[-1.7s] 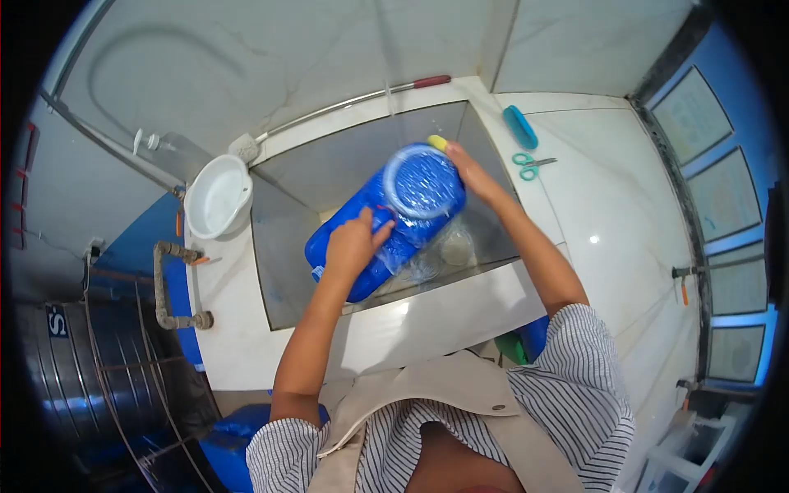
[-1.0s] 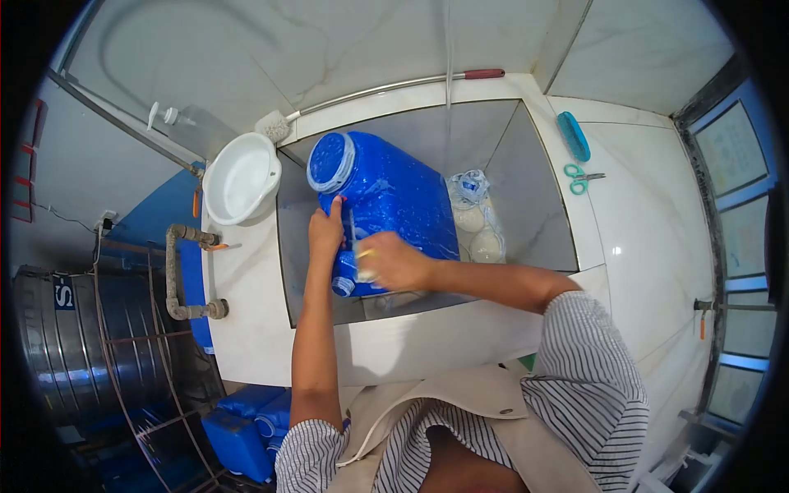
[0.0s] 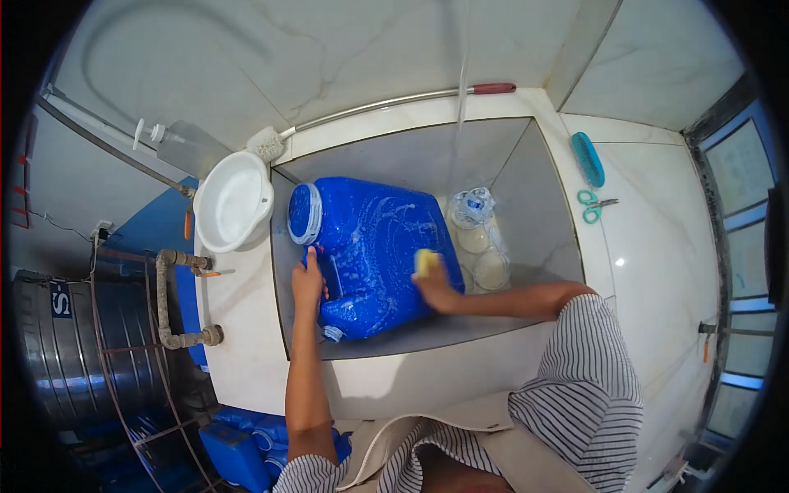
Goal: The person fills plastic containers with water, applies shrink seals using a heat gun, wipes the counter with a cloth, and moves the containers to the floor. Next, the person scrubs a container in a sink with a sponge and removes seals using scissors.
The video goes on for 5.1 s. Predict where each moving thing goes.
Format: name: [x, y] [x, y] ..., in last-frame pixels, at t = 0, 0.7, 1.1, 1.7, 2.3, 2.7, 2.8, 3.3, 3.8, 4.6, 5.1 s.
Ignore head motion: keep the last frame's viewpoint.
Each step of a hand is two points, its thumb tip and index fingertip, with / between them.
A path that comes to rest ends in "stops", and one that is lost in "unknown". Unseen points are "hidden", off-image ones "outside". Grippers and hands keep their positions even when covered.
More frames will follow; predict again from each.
large blue plastic container: [376, 256] [412, 249] [400, 253] [394, 260] [393, 256] [380, 255] [381, 257] [402, 245] [445, 240] [442, 239] [503, 261]
yellow and green sponge: [425, 261] [422, 188] [358, 171] [407, 179] [371, 202] [416, 241] [370, 207] [236, 211] stops
small blue cap: [332, 333] [325, 178] [363, 156] [424, 217] [338, 170] [323, 180] [321, 180] [408, 152] [399, 133] [423, 231] [436, 297]
left hand: [311, 247]/[320, 267] [357, 213]/[345, 201] [359, 228]/[349, 206] [386, 271]/[373, 243] [340, 217]/[339, 217] [326, 221]/[328, 225] [327, 223]/[326, 224] [386, 211]/[377, 200] [444, 166]/[424, 147] [416, 211]/[402, 206] [532, 270]/[511, 253]
right hand: [411, 263]/[420, 242] [425, 204]/[412, 204] [372, 187]/[375, 169] [419, 179]/[407, 176] [388, 215]/[387, 189] [410, 247]/[417, 235] [361, 230]/[358, 206] [425, 125]/[417, 132] [447, 119]/[442, 126] [448, 117]/[442, 126] [596, 163]/[601, 159]

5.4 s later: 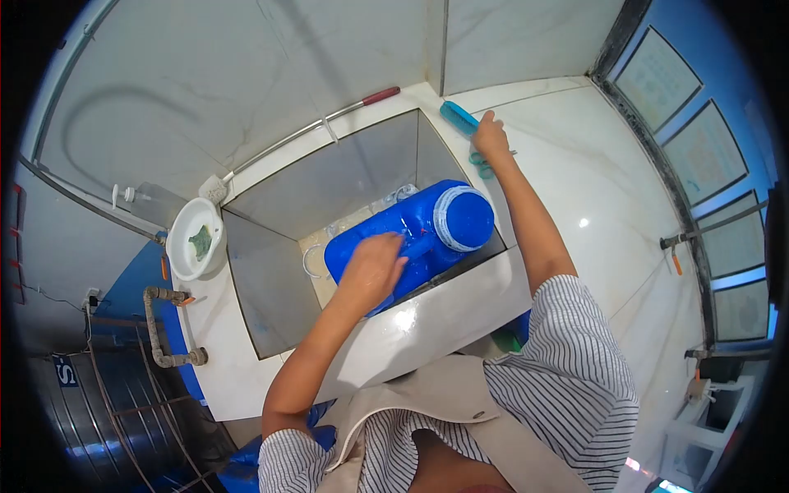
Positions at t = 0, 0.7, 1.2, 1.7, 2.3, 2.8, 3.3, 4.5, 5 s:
large blue plastic container: [409, 242] [407, 261] [399, 263] stops
teal-handled scissors: [482, 163] [485, 170] [393, 239] [325, 342] [311, 328] [278, 300] [288, 286] [314, 190] [347, 154]
small blue cap: [343, 272] [349, 291] [345, 312] [281, 309] [278, 298] [279, 304] [281, 305] [277, 275] [294, 227]
small plastic shrink seal: hidden [349, 292] [348, 312] [285, 308] [281, 298] [281, 303] [286, 301] [308, 206] hidden
left hand: [408, 264]/[399, 242] [358, 298]/[344, 287] [336, 299]/[331, 290] [272, 299]/[285, 297] [286, 297]/[287, 287] [291, 300]/[289, 291] [290, 312]/[283, 302] [261, 265]/[272, 266] [284, 219]/[294, 221]
right hand: [475, 133]/[482, 131] [492, 175]/[501, 171] [398, 238]/[392, 241] [324, 330]/[339, 356] [311, 315]/[326, 340] [295, 301]/[289, 284] [289, 288]/[288, 275] [314, 199]/[315, 193] [337, 162]/[336, 162]

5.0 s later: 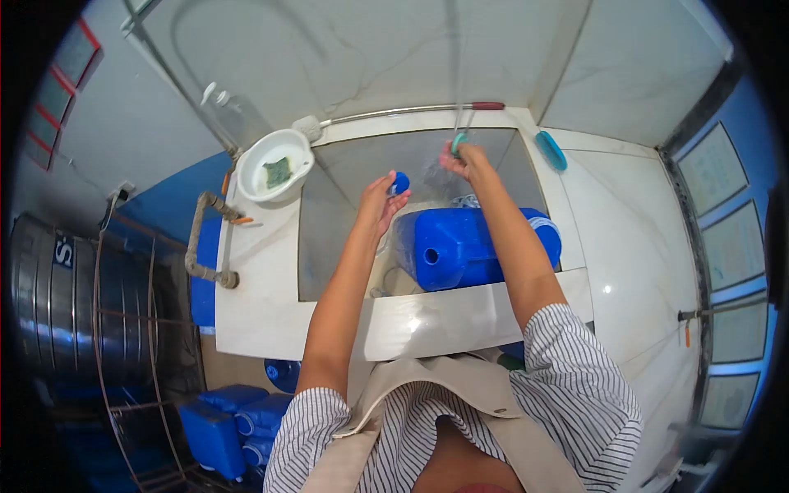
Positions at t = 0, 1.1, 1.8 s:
large blue plastic container: [478, 246] [492, 246] [461, 242]
teal-handled scissors: [460, 142] [564, 257] [517, 235]
small blue cap: [399, 184] [596, 216] [596, 216]
left hand: [394, 173]/[400, 179] [503, 224]/[493, 217] [461, 264]/[454, 250]
right hand: [447, 145]/[445, 145] [563, 255]/[561, 268] [514, 240]/[521, 255]

